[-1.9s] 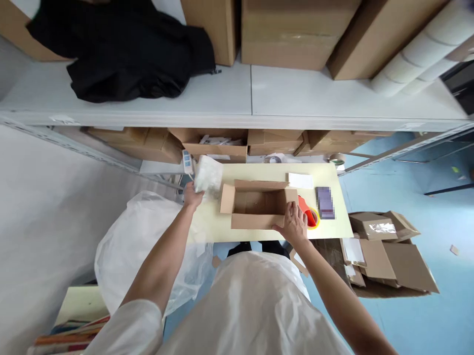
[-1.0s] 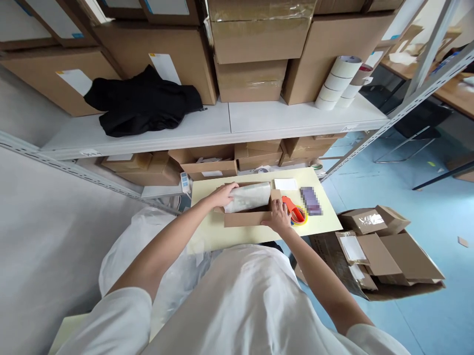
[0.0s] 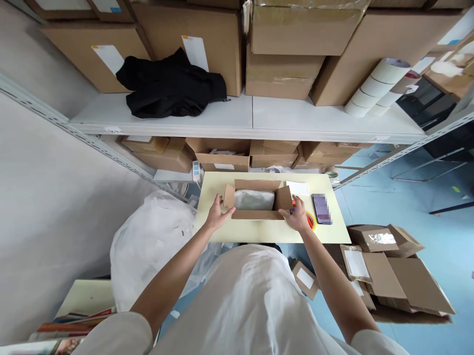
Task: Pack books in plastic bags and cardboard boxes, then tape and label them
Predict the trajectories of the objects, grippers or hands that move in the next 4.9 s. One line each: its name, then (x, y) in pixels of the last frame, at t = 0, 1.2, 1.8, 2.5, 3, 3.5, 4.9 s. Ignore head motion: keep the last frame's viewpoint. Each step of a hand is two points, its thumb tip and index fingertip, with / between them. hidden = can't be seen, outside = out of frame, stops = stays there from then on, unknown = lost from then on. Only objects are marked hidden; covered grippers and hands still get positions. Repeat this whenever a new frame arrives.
blue and orange tape dispenser: (308, 218) (308, 218) (308, 218) (308, 218) (308, 218) (301, 214) (277, 195)
left hand: (234, 207)/(220, 192) (238, 206)/(237, 201) (239, 204)/(231, 196) (241, 207)/(233, 195) (260, 214)/(256, 196) (262, 216)/(255, 198) (259, 191)/(262, 195)
right hand: (280, 210)/(292, 197) (280, 209)/(276, 206) (278, 197)/(280, 174) (271, 209)/(269, 197) (263, 217)/(268, 197) (293, 221)/(297, 223) (278, 189)/(289, 197)

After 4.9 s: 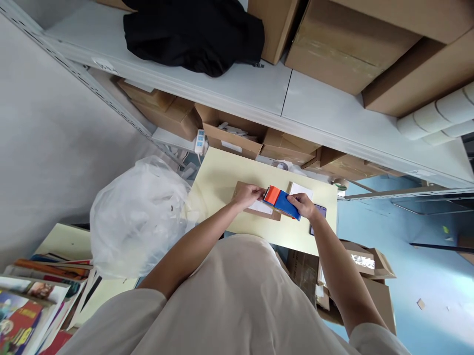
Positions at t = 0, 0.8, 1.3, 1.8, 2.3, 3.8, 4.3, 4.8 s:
small cardboard box: (257, 202) (257, 202) (255, 202) (261, 202) (267, 199) (263, 200) (257, 202) (247, 210)
blue and orange tape dispenser: (282, 202) (282, 206) (280, 206) (286, 209) (298, 213) (296, 224) stops
left hand: (263, 192)/(266, 196) (231, 190)/(231, 194) (231, 190)/(229, 190) (254, 213)/(249, 183) (267, 222)/(265, 190) (240, 190)/(232, 179) (238, 209)/(234, 186) (233, 193)/(232, 195)
right hand: (286, 197)/(294, 208) (280, 199)/(290, 209) (280, 198)/(290, 209) (286, 201)/(295, 210) (296, 208)/(302, 216) (291, 228)/(293, 226) (269, 222)/(275, 209) unknown

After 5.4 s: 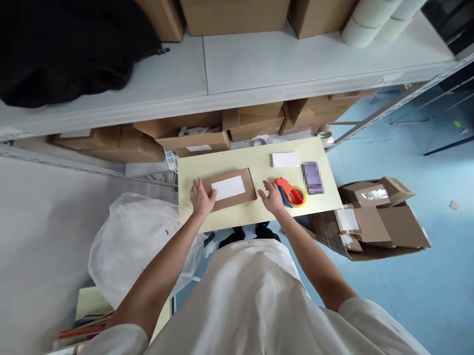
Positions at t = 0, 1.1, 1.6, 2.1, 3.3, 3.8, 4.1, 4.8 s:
small cardboard box: (228, 189) (260, 181) (236, 189) (231, 191) (235, 182) (235, 185) (231, 184) (226, 166)
blue and orange tape dispenser: (290, 193) (295, 188) (276, 212) (263, 214) hidden (269, 216) (258, 222) (262, 176)
left hand: (217, 190)/(202, 179) (287, 173)/(281, 176) (255, 180)/(251, 178) (252, 183)/(251, 174) (245, 173)/(246, 161) (245, 172)/(244, 161) (238, 167)/(234, 156) (238, 170)/(233, 151)
right hand: (262, 190)/(264, 183) (302, 189)/(300, 197) (279, 204)/(274, 216) (267, 206)/(261, 216) unknown

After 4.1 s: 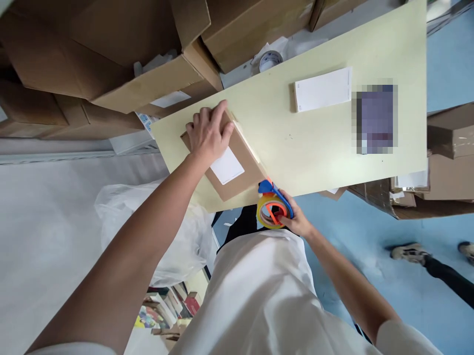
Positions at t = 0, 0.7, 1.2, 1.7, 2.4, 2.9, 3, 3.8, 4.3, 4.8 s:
small cardboard box: (224, 158) (208, 130) (211, 132) (221, 126) (225, 143) (225, 150) (226, 150) (231, 161) (228, 162) (232, 158)
blue and orange tape dispenser: (274, 205) (277, 136) (270, 154) (267, 104) (290, 153) (284, 132) (287, 136) (301, 176) (323, 184) hidden
left hand: (232, 126)/(222, 102) (231, 132)/(215, 94) (226, 124)/(199, 91) (238, 115)/(214, 74) (220, 146)/(188, 116) (242, 158)/(221, 117) (242, 160)/(221, 119) (251, 164)/(241, 128) (241, 159)/(221, 127) (218, 172)/(191, 159)
right hand: (278, 217)/(278, 189) (284, 153)/(275, 124) (272, 166)/(277, 136) (270, 118)/(265, 91) (295, 169)/(292, 139) (295, 145)/(283, 116) (298, 150)/(288, 120) (315, 173)/(283, 166) (339, 189)/(307, 168) unknown

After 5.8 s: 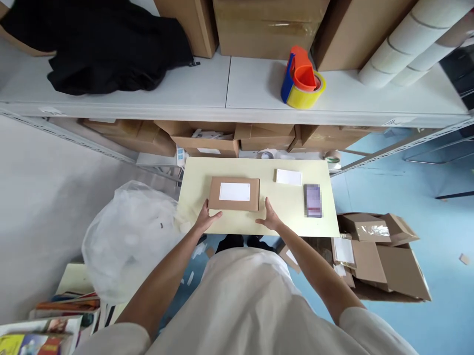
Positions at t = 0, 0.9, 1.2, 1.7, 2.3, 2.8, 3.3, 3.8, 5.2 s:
small cardboard box: (234, 193) (245, 197) stops
white shipping label: (289, 177) (289, 177) (289, 177) (288, 178) (289, 175) (287, 180) (286, 169) (289, 177) (275, 195)
left hand: (221, 212)/(213, 197) (222, 193)/(220, 197) (236, 186)/(232, 173) (275, 181)/(272, 185) (284, 176)/(275, 174) (283, 178)/(278, 181) (284, 161)/(283, 156) (292, 172)/(291, 177) (259, 196)/(255, 193)
right hand: (255, 221)/(262, 197) (265, 195)/(267, 200) (281, 190)/(282, 188) (291, 189)/(285, 184) (287, 186)/(283, 185) (291, 192)/(285, 188) (298, 174)/(292, 175) (299, 176)/(293, 181) (284, 204)/(295, 188)

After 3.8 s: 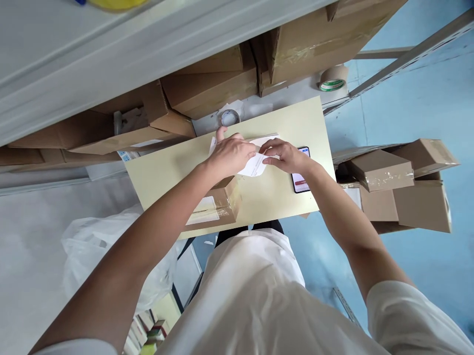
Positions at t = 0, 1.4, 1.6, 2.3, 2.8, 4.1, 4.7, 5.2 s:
white shipping label: (253, 161) (193, 262) (177, 307) outside outside (186, 265) (141, 316) (150, 303)
left hand: (254, 154)/(254, 162) (163, 271)/(169, 251) (146, 326)/(157, 298) outside outside (111, 229)/(111, 214) (147, 325)/(143, 322) (121, 317)/(133, 305)
right hand: (264, 161)/(261, 163) (213, 269)/(219, 249) (171, 312)/(164, 294) outside outside (198, 289)/(206, 278) (147, 336)/(157, 315) (175, 320)/(194, 284)

